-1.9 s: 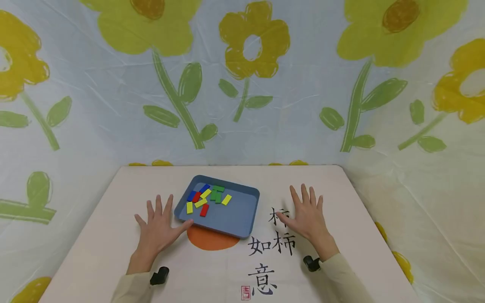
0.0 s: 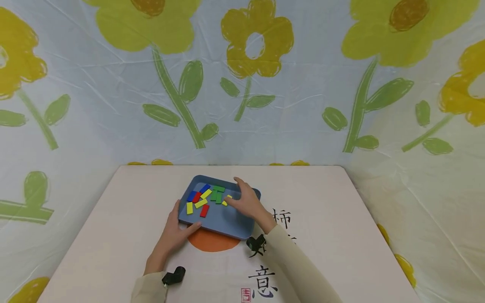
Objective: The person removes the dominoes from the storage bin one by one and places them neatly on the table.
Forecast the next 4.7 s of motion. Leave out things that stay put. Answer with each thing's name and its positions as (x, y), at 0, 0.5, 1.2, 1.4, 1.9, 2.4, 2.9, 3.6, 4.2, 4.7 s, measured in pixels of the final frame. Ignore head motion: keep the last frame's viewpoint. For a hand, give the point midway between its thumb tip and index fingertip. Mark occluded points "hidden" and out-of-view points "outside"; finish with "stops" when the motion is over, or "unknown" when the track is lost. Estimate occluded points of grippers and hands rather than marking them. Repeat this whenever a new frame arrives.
yellow domino: (227, 200) (227, 200) (225, 200) (224, 201) (224, 201) (224, 202) (226, 202) (246, 196) (264, 197) (270, 205)
right hand: (230, 188) (226, 193) (224, 200) (221, 200) (222, 202) (222, 204) (225, 203) (245, 198) (265, 198) (270, 207)

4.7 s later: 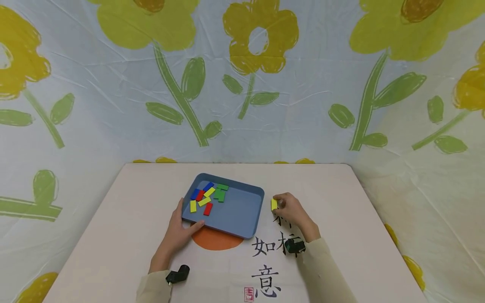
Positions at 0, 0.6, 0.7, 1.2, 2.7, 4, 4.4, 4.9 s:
right hand: (274, 206) (274, 207) (274, 207) (275, 207) (275, 203) (229, 190) (224, 192) (220, 194)

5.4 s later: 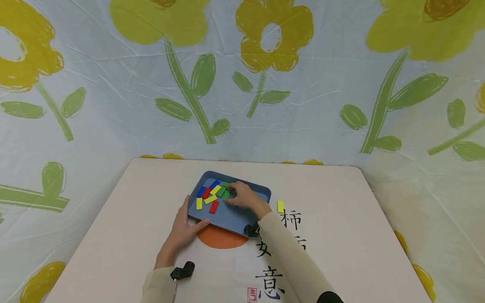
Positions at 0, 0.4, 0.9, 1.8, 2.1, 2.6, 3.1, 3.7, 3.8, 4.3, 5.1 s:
green domino: (226, 195) (226, 195) (233, 193) (266, 189) (278, 193) (286, 201) (290, 205) (287, 207) stops
right hand: (226, 196) (226, 196) (232, 194) (266, 189) (279, 194) (287, 202) (291, 206) stops

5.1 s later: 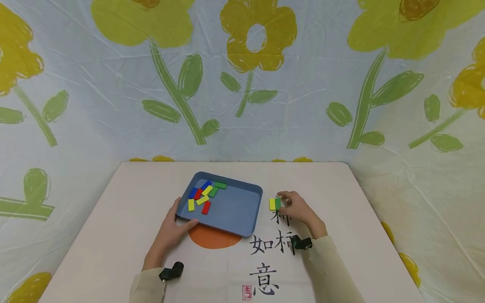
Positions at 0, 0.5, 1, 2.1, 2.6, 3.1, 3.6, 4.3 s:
green domino: (213, 192) (213, 192) (213, 192) (212, 194) (218, 198) (218, 198) (217, 199) (226, 194)
right hand: (279, 204) (270, 188) (247, 183) (212, 199) (221, 199) (220, 196) (216, 199) (225, 196)

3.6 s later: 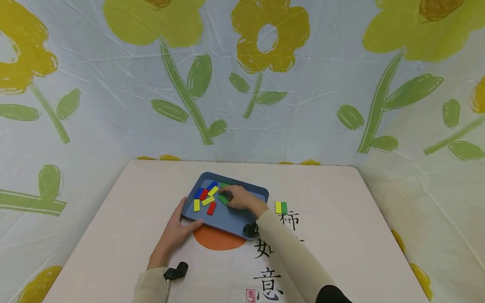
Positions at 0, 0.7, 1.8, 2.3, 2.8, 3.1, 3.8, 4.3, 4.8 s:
green domino: (224, 199) (232, 195) (278, 197) (291, 204) stops
right hand: (222, 199) (231, 197) (277, 198) (290, 205) (292, 209) (291, 209) (290, 209) (290, 209) (294, 202)

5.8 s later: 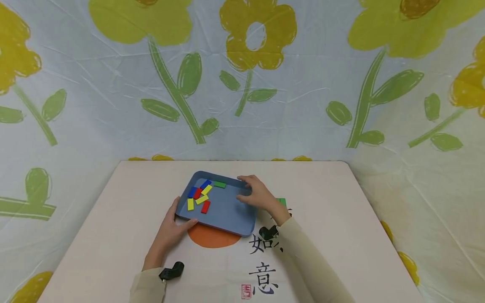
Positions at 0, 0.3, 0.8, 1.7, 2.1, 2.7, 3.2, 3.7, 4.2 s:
yellow domino: (207, 189) (207, 189) (207, 189) (206, 194) (215, 197) (215, 196) (214, 198) (213, 200) (219, 194)
right hand: (237, 188) (225, 191) (214, 194) (208, 198) (216, 197) (216, 196) (214, 198) (212, 201) (218, 196)

